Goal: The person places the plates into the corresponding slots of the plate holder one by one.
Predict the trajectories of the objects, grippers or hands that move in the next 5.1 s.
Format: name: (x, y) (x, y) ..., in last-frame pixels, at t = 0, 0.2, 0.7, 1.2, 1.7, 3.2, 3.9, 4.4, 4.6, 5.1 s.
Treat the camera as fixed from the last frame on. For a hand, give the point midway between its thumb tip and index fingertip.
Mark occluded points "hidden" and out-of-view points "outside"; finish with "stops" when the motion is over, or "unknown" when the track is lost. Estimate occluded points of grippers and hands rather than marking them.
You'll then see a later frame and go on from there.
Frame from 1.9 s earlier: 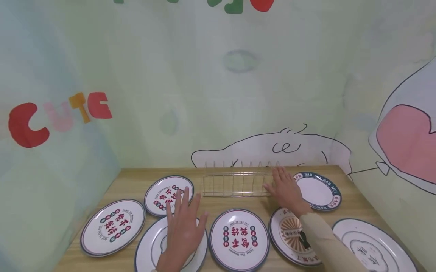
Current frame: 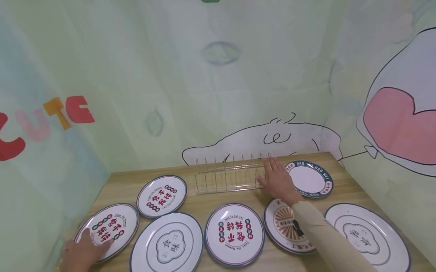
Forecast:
white plate with red characters and blue rim: (107, 232) (106, 232) (108, 232) (106, 227) (98, 225) (161, 206) (183, 201) (189, 197) (191, 195) (193, 189)
left hand: (93, 237) (90, 238) (86, 242) (76, 233) (64, 227) (140, 193) (165, 186) (174, 181) (175, 180) (179, 175)

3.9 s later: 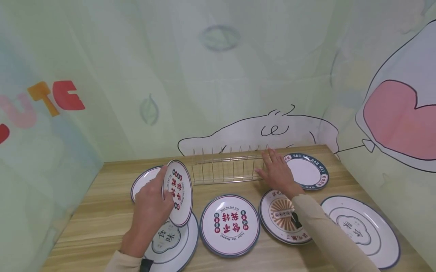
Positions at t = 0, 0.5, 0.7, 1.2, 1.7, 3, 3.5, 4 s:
white plate with red characters and blue rim: (178, 193) (185, 189) (187, 186) (189, 181) (193, 175) (196, 165) stops
left hand: (160, 177) (169, 172) (170, 171) (174, 166) (179, 160) (183, 150) stops

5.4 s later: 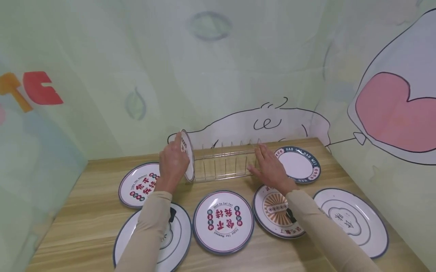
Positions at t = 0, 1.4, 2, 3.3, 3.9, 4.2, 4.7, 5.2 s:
left hand: (174, 142) (174, 141) (147, 146) (118, 178) (122, 188) (125, 191) stops

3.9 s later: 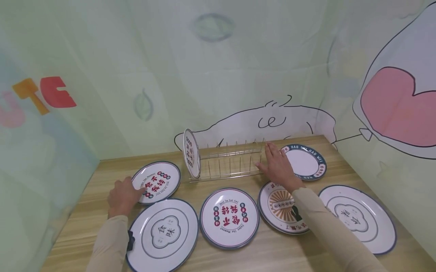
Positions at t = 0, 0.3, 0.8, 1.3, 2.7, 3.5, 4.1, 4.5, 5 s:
white plate with red characters and blue rim: (155, 182) (155, 182) (156, 182) (155, 182) (148, 179) (144, 177) (146, 185) (156, 195) (169, 202)
left hand: (132, 186) (135, 189) (135, 188) (135, 190) (120, 176) (120, 163) (122, 167) (131, 173) (148, 177)

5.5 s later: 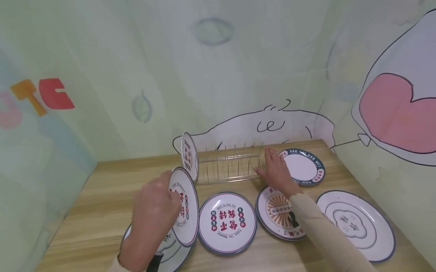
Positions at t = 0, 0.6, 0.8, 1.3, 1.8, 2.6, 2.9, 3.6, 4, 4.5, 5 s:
white plate with red characters and blue rim: (183, 206) (194, 199) (196, 194) (200, 184) (203, 176) (203, 169) (204, 165) (204, 160) (203, 157) stops
left hand: (165, 180) (177, 174) (179, 169) (185, 161) (188, 156) (192, 150) (194, 146) (194, 143) (194, 143) (193, 143) (191, 145)

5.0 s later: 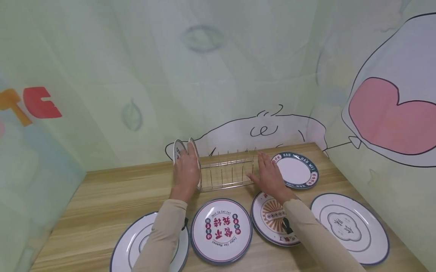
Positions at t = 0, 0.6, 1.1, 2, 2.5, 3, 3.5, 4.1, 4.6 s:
large white plate with gray flower emblem: (150, 247) (150, 247) (150, 247) (150, 247) (150, 247) (152, 250) (151, 250) (146, 251) (136, 255)
left hand: (184, 152) (180, 155) (181, 157) (144, 186) (125, 223) (129, 236) (126, 239) (114, 236) (101, 238)

